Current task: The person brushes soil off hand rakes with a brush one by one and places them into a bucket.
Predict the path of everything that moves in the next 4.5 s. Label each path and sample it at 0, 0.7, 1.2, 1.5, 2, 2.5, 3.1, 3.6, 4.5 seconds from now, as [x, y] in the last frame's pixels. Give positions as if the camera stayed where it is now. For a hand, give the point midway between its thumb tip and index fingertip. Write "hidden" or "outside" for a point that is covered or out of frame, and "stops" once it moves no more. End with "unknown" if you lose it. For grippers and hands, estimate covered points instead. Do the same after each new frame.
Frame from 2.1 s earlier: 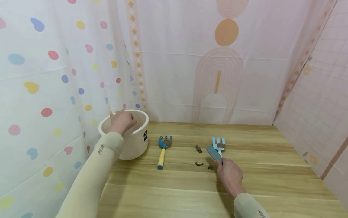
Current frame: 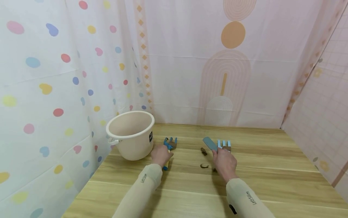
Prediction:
blue hand rake with yellow handle: [169, 151] [169, 149] [168, 149] [168, 146] [172, 146] [179, 150] [185, 154] [187, 155] [189, 158]
gray-blue brush: [213, 148] [215, 149] [216, 149] [216, 150] [216, 150] [213, 150] [205, 152] [204, 153] [207, 152]
left hand: [162, 155] [160, 154] [160, 152] [160, 150] [164, 150] [171, 154] [177, 158] [179, 158] [180, 161]
right hand: [206, 153] [208, 155] [209, 156] [209, 156] [209, 157] [205, 156] [198, 157] [197, 157] [200, 156]

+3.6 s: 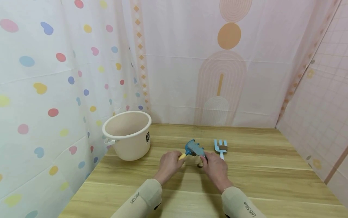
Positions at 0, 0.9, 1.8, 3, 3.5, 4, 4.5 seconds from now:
gray-blue brush: [201, 153] [203, 152] [204, 152] [200, 147] [198, 148] [203, 148] [206, 146]

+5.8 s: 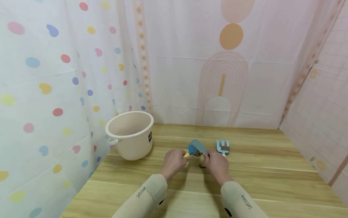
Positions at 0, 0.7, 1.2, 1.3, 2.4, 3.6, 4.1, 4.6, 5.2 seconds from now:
gray-blue brush: [203, 150] [205, 150] [211, 149] [212, 148] [205, 149] [208, 148] [209, 147] [208, 143] [211, 148]
right hand: [195, 155] [198, 154] [203, 154] [203, 152] [198, 155] [200, 153] stops

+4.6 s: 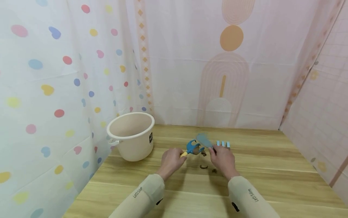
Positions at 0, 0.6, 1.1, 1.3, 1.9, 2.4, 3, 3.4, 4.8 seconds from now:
gray-blue brush: [208, 144] [212, 149] [211, 152] [208, 152] [207, 153] stops
right hand: [202, 151] [203, 152] [202, 154] [201, 156] [200, 158] stops

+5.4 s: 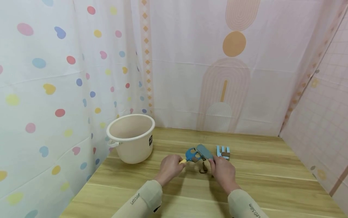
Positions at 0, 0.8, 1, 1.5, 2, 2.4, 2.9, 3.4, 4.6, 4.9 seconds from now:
gray-blue brush: [209, 156] [202, 160] [202, 160] [206, 158] [202, 160] [203, 159] [205, 159] [202, 159] [204, 159] [205, 158]
right hand: [202, 161] [194, 163] [194, 163] [198, 162] [195, 163] [195, 162] [197, 162] [195, 162] [197, 163] [198, 162]

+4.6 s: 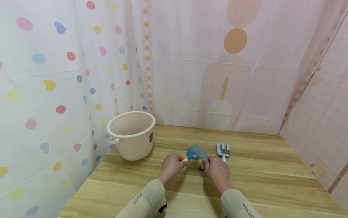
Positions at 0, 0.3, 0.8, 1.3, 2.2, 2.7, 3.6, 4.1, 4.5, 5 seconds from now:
gray-blue brush: [204, 156] [205, 156] [206, 155] [208, 155] [207, 158] [208, 157] [207, 158] [211, 157] [213, 157] [217, 157]
right hand: [197, 160] [198, 159] [199, 160] [201, 160] [200, 162] [201, 162] [200, 161] [204, 162] [205, 160] [209, 164]

